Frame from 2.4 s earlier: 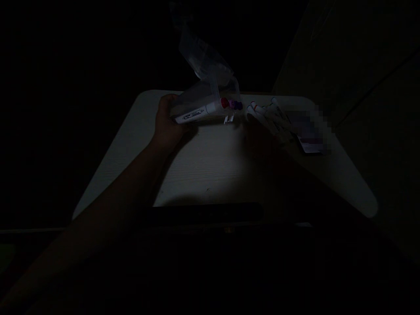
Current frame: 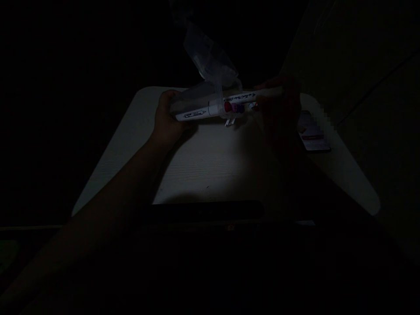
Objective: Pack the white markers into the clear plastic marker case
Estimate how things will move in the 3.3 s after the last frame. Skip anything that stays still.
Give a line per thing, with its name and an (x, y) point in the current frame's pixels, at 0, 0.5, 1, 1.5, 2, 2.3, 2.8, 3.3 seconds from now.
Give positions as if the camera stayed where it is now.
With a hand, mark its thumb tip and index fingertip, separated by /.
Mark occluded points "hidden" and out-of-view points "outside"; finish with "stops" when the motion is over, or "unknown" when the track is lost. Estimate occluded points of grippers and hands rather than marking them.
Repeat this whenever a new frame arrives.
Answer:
white marker: (247, 95) (235, 103) (232, 104) (230, 105) (223, 107) (212, 108) stops
right hand: (257, 100)/(266, 85) (248, 103)/(250, 94) (248, 102)/(245, 90) (246, 105)/(242, 93) (247, 107)/(237, 94) (241, 114)/(228, 101) (257, 106)/(250, 87) (247, 131)/(244, 126)

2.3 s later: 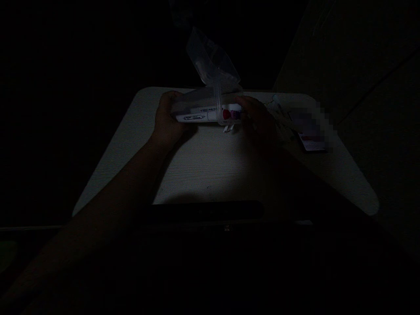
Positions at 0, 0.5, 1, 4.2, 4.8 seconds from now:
clear plastic marker case: (207, 103) (207, 101) (208, 101) (203, 96) (209, 103)
white marker with blue ends: hidden hidden hidden (263, 83) (235, 104)
left hand: (203, 131)/(181, 98) (201, 131)/(180, 98) (200, 126)/(180, 98) stops
right hand: (241, 115)/(228, 101) (257, 107)/(250, 88) (247, 131)/(243, 126) (297, 72)/(305, 58) (243, 107)/(250, 97)

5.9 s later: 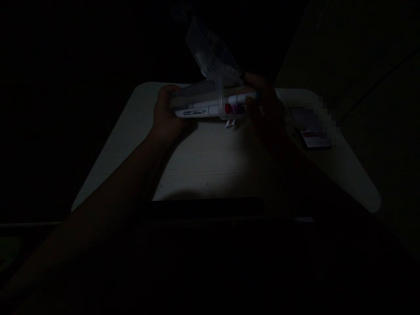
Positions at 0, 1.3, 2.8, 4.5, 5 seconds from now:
white marker with blue ends: (226, 100) (223, 102) (210, 102) stops
right hand: (248, 98)/(238, 80) (243, 102)/(235, 89) (262, 104)/(255, 86) (252, 123)/(245, 120) (250, 126)/(251, 122)

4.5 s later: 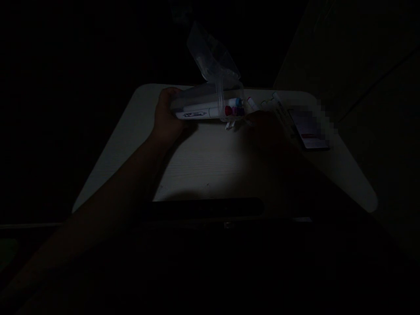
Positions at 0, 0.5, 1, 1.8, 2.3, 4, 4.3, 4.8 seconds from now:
white marker with orange ends: hidden hidden hidden hidden hidden hidden (232, 99) (221, 104)

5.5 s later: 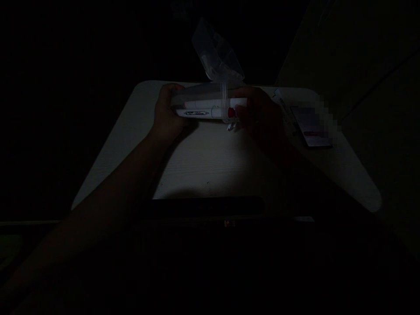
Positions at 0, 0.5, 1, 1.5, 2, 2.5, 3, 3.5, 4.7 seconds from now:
right hand: (235, 107)/(228, 98) (234, 107)/(226, 95) (236, 106)/(227, 97) (235, 107)/(225, 99) (234, 107)/(223, 100) (236, 110)/(220, 98) (258, 108)/(250, 88) (251, 127)/(249, 124) (253, 120)/(247, 111)

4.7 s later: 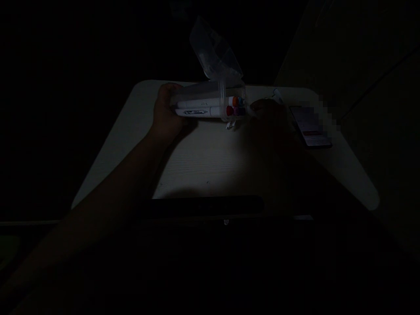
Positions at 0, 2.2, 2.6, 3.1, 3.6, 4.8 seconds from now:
white marker with pink ends: (259, 116) (264, 80) (235, 93) (220, 98) (213, 102) (213, 99)
right hand: (252, 120)/(246, 110) (272, 69)/(284, 56) (254, 87)/(265, 75) (239, 95)/(239, 91) (231, 99)/(226, 101) (239, 105)/(232, 95)

